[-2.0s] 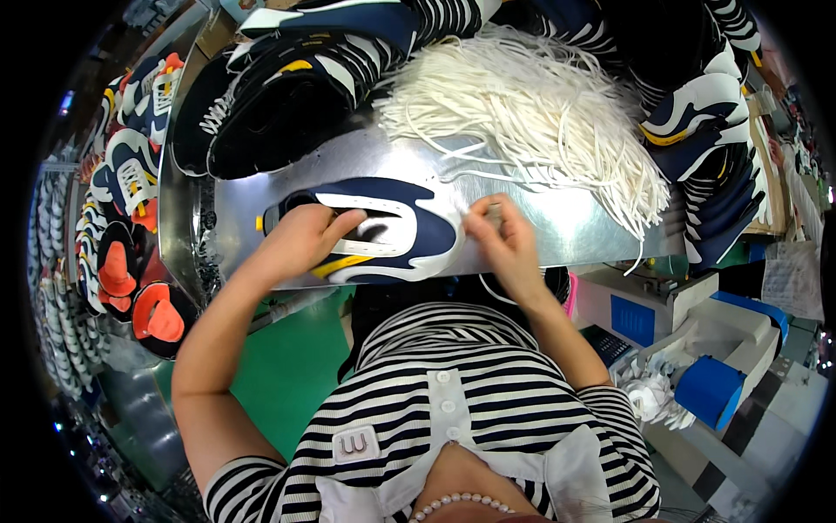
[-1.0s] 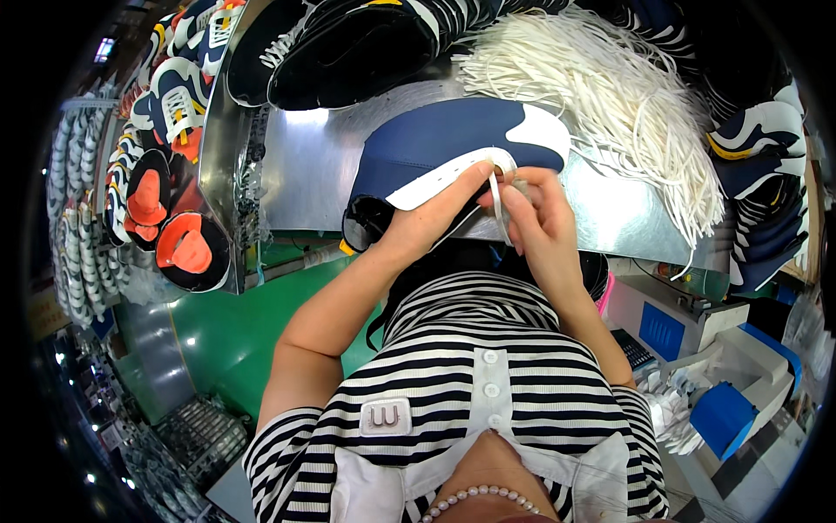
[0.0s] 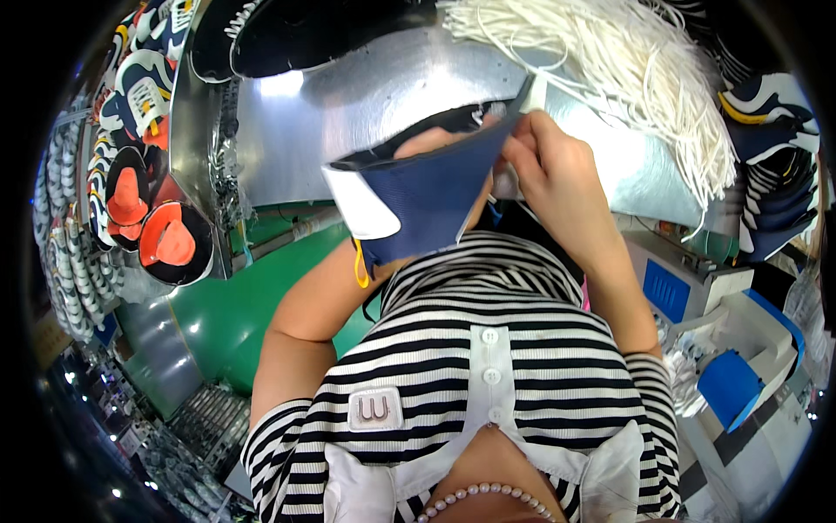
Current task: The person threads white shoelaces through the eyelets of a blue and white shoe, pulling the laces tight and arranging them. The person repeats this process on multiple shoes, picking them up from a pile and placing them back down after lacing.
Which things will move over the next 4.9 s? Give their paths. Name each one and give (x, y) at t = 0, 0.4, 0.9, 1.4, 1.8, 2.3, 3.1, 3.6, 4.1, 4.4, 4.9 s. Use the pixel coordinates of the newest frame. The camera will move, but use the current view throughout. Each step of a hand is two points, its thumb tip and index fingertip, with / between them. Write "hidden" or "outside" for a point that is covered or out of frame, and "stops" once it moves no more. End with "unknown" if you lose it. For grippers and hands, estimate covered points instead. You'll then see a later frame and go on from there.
navy and white shoe upper: (428, 183) (420, 124) (425, 101) (435, 65) (460, 126) (465, 118) (462, 124) (434, 131) (439, 141) (516, 123) (505, 118)
white shoelace: (507, 177) (488, 185) (499, 174) (547, 154) (524, 146) (513, 138) (517, 141) (512, 180) (489, 185) (402, 78) (535, 141)
small lacing hook tool: (592, 134) (615, 131) (577, 135) (585, 268) (556, 103) (561, 115) (531, 153) (589, 106) (575, 118) (639, 129) (633, 130)
left hand: (477, 160)/(485, 133) (461, 125)/(468, 120) (460, 147)/(453, 124) (441, 97)/(433, 65) (475, 141)/(466, 114) (501, 119)/(478, 116) (473, 149)/(486, 135) (492, 149)/(479, 151) (477, 132)/(480, 123) (235, 84)/(229, 77) (504, 94)/(503, 80)
right hand: (501, 145)/(507, 139) (562, 130)/(576, 96) (542, 121)/(544, 115) (564, 267)/(567, 261) (518, 102)/(513, 96) (530, 111)/(532, 99) (532, 157)/(538, 146) (537, 113)/(565, 91) (532, 123)/(559, 102) (600, 125)/(616, 106) (592, 116)/(598, 100)

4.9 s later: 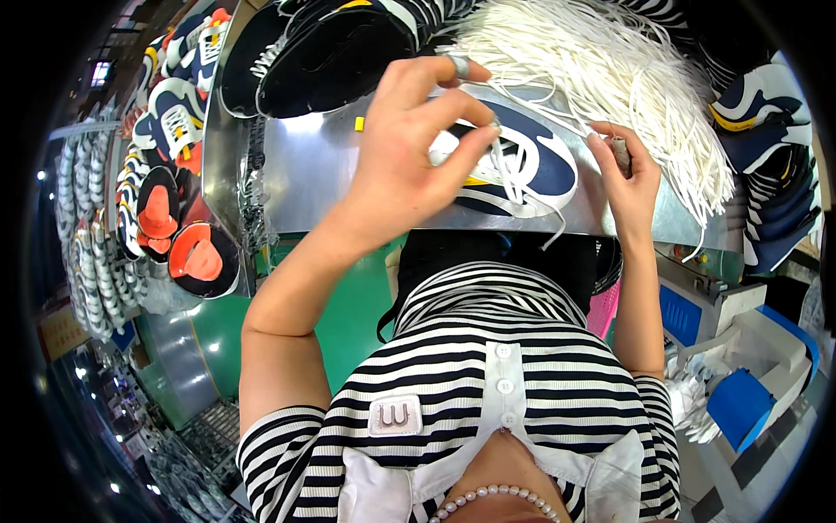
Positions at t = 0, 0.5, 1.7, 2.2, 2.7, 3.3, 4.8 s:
navy and white shoe upper: (483, 154) (483, 154) (477, 163) (478, 162) (480, 163) (476, 162) (483, 175)
white shoelace: (512, 173) (511, 191) (517, 194) (517, 193) (519, 192) (519, 190) (515, 175)
small lacing hook tool: (619, 153) (537, 154) (556, 178) (557, 179) (557, 179) (570, 142) (522, 211)
left hand: (482, 132)/(480, 120) (498, 152)/(491, 140) (496, 154)/(485, 152) (493, 153)/(484, 166) (491, 151)/(483, 170) (498, 160)/(492, 169) (490, 197)/(472, 179)
right hand: (578, 144)/(585, 127) (506, 158)/(507, 143) (535, 166)/(538, 168) unknown

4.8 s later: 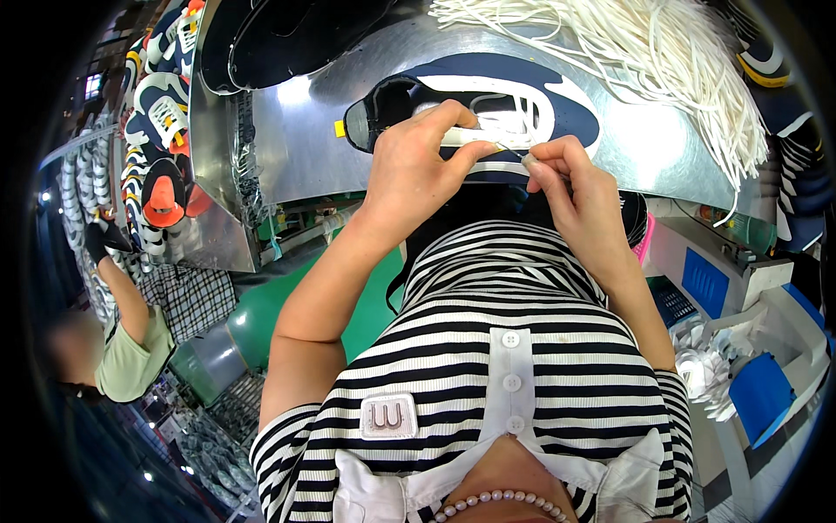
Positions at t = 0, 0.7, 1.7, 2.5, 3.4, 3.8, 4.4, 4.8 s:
navy and white shoe upper: (477, 120) (477, 112) (468, 135) (460, 133) (472, 116) (494, 127) (488, 106) (488, 93)
white shoelace: (520, 120) (493, 149) (501, 162) (483, 140) (489, 159) (529, 163) (523, 111) (528, 91)
small lacing hook tool: (530, 161) (511, 138) (549, 126) (519, 131) (480, 121) (555, 148) (577, 80) (566, 140)
left hand: (492, 146)/(470, 127) (492, 169)/(481, 150) (493, 185)/(475, 129) (473, 132)/(440, 98) (472, 147)/(454, 113) (497, 139)/(479, 97) (466, 114)/(450, 76) (510, 131)/(502, 105)
right hand: (533, 166)/(539, 161) (511, 145)/(504, 125) (520, 129)/(514, 114) (486, 140)/(498, 107) (487, 126)/(503, 120) (561, 163)/(562, 142) (564, 84)/(575, 68) (554, 143)/(567, 129)

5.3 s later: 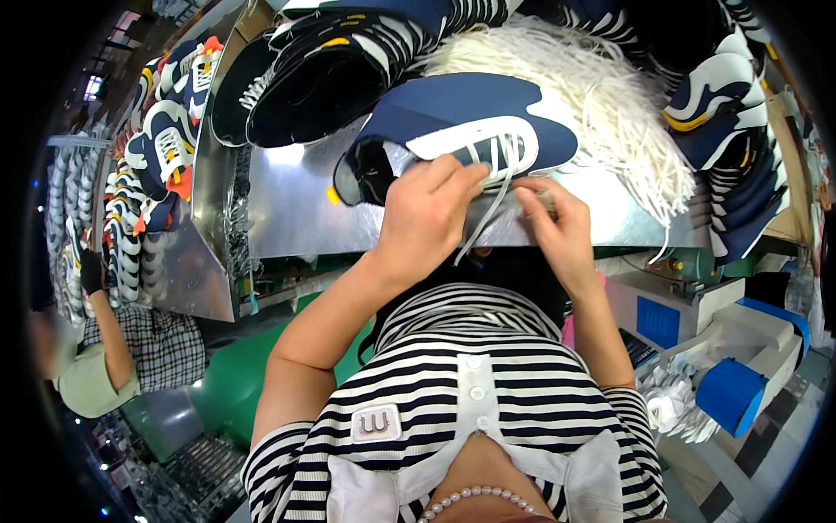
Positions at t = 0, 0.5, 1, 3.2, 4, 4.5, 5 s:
navy and white shoe upper: (457, 141) (448, 178) (446, 179) (453, 191) (428, 192) (431, 189) (437, 198)
white shoelace: (499, 163) (496, 189) (485, 172) (488, 206) (465, 196) (469, 204) (473, 209)
small lacing hook tool: (542, 199) (532, 211) (509, 174) hidden (477, 157) (499, 189) (514, 182)
left hand: (471, 190)/(480, 170) (465, 197)/(463, 181) (475, 202)/(456, 188) (469, 230)/(465, 223) (455, 185)/(439, 168) (453, 195)/(440, 176) (446, 204)/(437, 175)
right hand: (512, 197)/(515, 192) (503, 218)/(499, 208) (488, 172)/(493, 157) (543, 139)/(538, 130) (454, 164)/(455, 163) (480, 189)/(488, 188) (502, 187)/(504, 180)

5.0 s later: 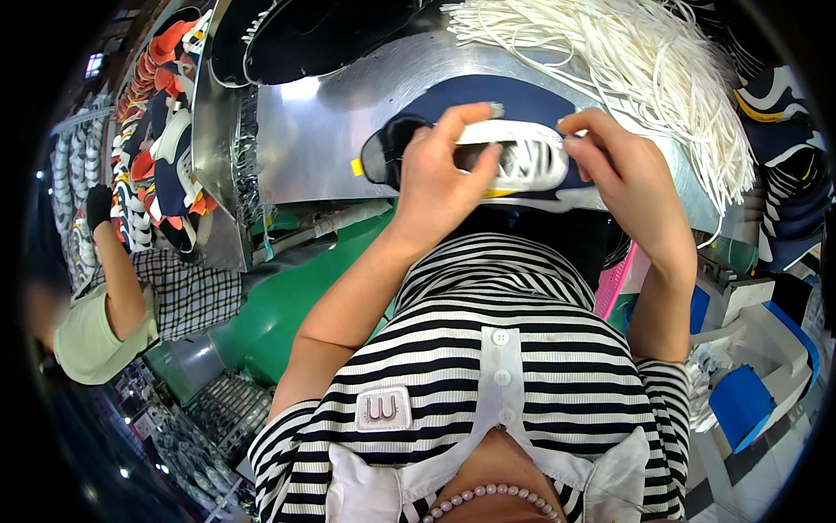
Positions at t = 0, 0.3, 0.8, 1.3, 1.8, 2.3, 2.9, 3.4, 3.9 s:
navy and white shoe upper: (481, 144) (482, 133) (484, 135) (485, 114) (477, 120) (479, 117) (483, 108) (489, 130) (498, 133)
white shoelace: (522, 160) (517, 136) (505, 138) (502, 117) (509, 119) (505, 108) (513, 101) (527, 128) (523, 128)
small lacing hook tool: (577, 137) (576, 116) (538, 137) (520, 202) (551, 164) (536, 131) (527, 149) (578, 105) (579, 103)
left hand: (491, 151)/(481, 115) (497, 138)/(490, 98) (491, 123)/(478, 94) (486, 85)/(470, 69) (468, 155)/(464, 122) (487, 143)/(469, 122) (499, 157)/(493, 133) (494, 172)/(492, 158) (489, 152)/(505, 152)
right hand: (563, 141)/(565, 132) (554, 107)/(558, 98) (516, 138)/(514, 121) (493, 192)/(483, 179) (524, 162)/(523, 154) (500, 123)/(502, 121) (515, 147)/(525, 150) (556, 95)/(561, 85) (558, 90)/(561, 89)

